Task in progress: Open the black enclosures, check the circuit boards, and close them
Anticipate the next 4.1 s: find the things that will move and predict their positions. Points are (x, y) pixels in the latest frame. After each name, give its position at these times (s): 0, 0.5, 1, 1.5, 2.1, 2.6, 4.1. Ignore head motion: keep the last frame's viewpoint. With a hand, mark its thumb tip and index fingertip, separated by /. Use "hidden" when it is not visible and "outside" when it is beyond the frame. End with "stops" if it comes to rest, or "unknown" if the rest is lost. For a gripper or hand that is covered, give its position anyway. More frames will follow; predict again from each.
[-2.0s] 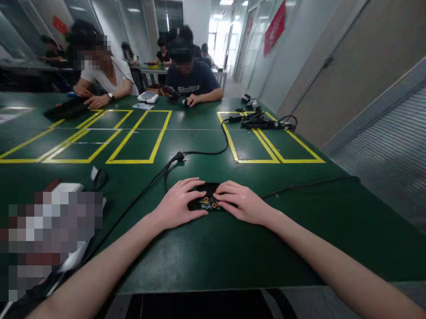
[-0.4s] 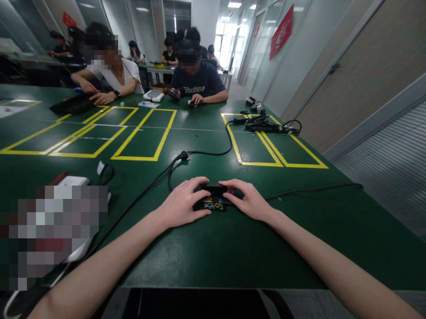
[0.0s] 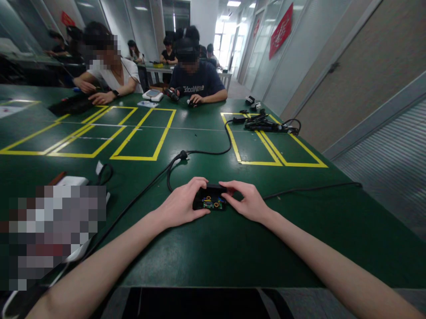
black enclosure lid: (214, 191) (214, 192) (213, 199) (213, 201) (214, 203) stops
left hand: (206, 211)/(206, 191) (207, 211)/(207, 191) (207, 210)/(206, 199) (205, 208)/(212, 196) (210, 210)/(210, 202) (213, 207)/(213, 195) (211, 205)/(214, 197)
right hand: (223, 194)/(217, 186) (225, 197)/(219, 192) (221, 212)/(221, 202) (220, 209)/(220, 202) (219, 211)/(217, 202) (216, 207)/(216, 200) (219, 214)/(222, 205)

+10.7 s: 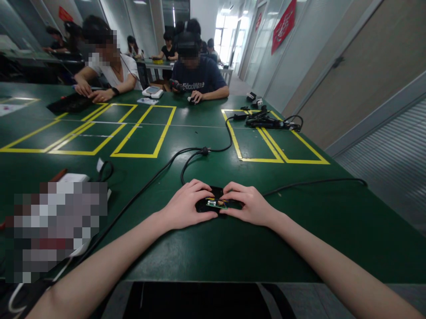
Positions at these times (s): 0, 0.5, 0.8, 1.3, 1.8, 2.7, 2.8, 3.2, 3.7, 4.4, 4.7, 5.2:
black enclosure lid: (216, 191) (211, 186) (211, 186) (209, 178) stops
black enclosure base: (213, 210) (215, 211) (215, 211) (215, 211) (215, 211) (215, 211) (215, 211) (217, 207) (215, 201) stops
circuit board with power cord: (214, 204) (215, 199) (214, 195) (213, 194) (214, 195) (213, 190) (214, 192) (214, 192) (213, 187) (214, 186) (216, 197) (215, 197)
left hand: (215, 216)/(215, 201) (210, 205)/(206, 198) (210, 200)/(206, 193) (206, 202)/(208, 189) (208, 204)/(205, 190) (205, 198)/(206, 184) (205, 203)/(208, 185) (199, 191)/(206, 186) (198, 186)/(203, 186) (196, 184)/(200, 182) (200, 195)/(202, 195) (198, 196)/(201, 197)
right hand: (219, 212)/(219, 203) (220, 206)/(215, 192) (219, 201)/(216, 192) (219, 199)/(214, 189) (220, 200)/(216, 192) (222, 202)/(217, 181) (222, 202)/(216, 181) (227, 199)/(216, 182) (226, 193)/(219, 182) (234, 185)/(232, 187) (235, 194)/(235, 196) (233, 194)/(228, 194)

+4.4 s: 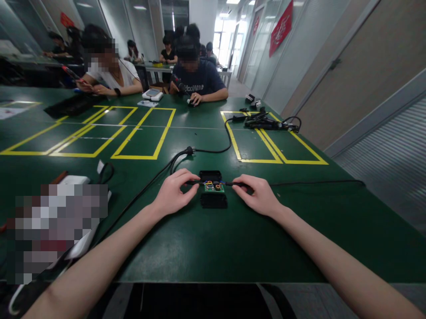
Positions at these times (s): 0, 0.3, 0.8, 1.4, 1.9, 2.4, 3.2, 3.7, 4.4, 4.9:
black enclosure lid: (210, 175) (210, 175) (210, 175) (210, 175) (210, 175) (210, 175) (210, 175) (213, 184) stops
circuit board with power cord: (214, 187) (216, 198) (215, 198) (215, 198) (214, 198) (214, 193) stops
left hand: (196, 185)/(200, 183) (200, 196)/(202, 196) (198, 197)/(200, 198) (198, 199)/(199, 202) (199, 198)/(197, 204) (198, 197)/(198, 200) (210, 201)/(208, 180) (208, 201)/(209, 187) stops
right hand: (233, 186)/(232, 188) (235, 195)/(235, 197) (232, 195)/(228, 195) (231, 198)/(227, 198) (228, 198)/(230, 203) (227, 193)/(227, 197) (229, 181)/(223, 183) (224, 184)/(219, 181) stops

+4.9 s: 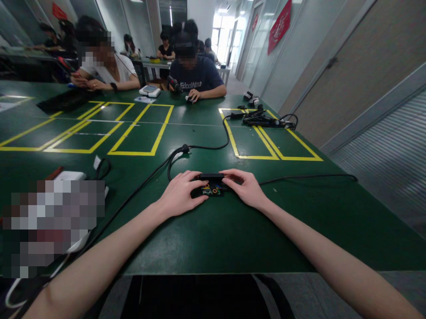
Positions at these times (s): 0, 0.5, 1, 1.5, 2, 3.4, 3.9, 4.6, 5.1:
black enclosure lid: (212, 178) (212, 179) (211, 184) (212, 187) (210, 187) (214, 190) (216, 193) (215, 192) (218, 195)
black enclosure base: (212, 194) (212, 194) (211, 195) (211, 194) (210, 193) (214, 195) (216, 198) (215, 197) (218, 201)
left hand: (204, 197)/(208, 185) (204, 196)/(207, 185) (202, 196)/(191, 195) (204, 195)/(205, 185) (203, 193)/(205, 186) (212, 198)/(212, 185) (215, 200)/(216, 183) (211, 198)/(216, 184) (211, 202)/(219, 190)
right hand: (222, 180)/(217, 175) (221, 181)/(217, 177) (222, 185)/(218, 184) (219, 197)/(209, 186) (213, 196)/(209, 186) (216, 199)/(214, 190) (220, 201)/(215, 191) (217, 198)/(212, 188) (217, 207)/(215, 193)

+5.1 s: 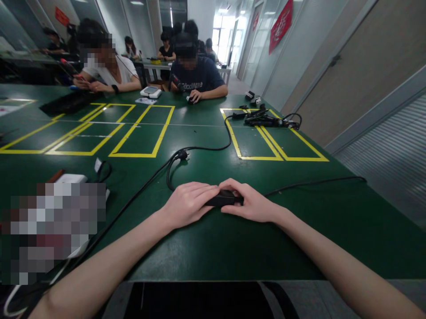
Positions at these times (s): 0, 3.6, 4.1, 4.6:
black enclosure base: (221, 204) hidden (304, 159) (305, 159)
left hand: (214, 205)/(222, 193) (209, 203)/(213, 199) stops

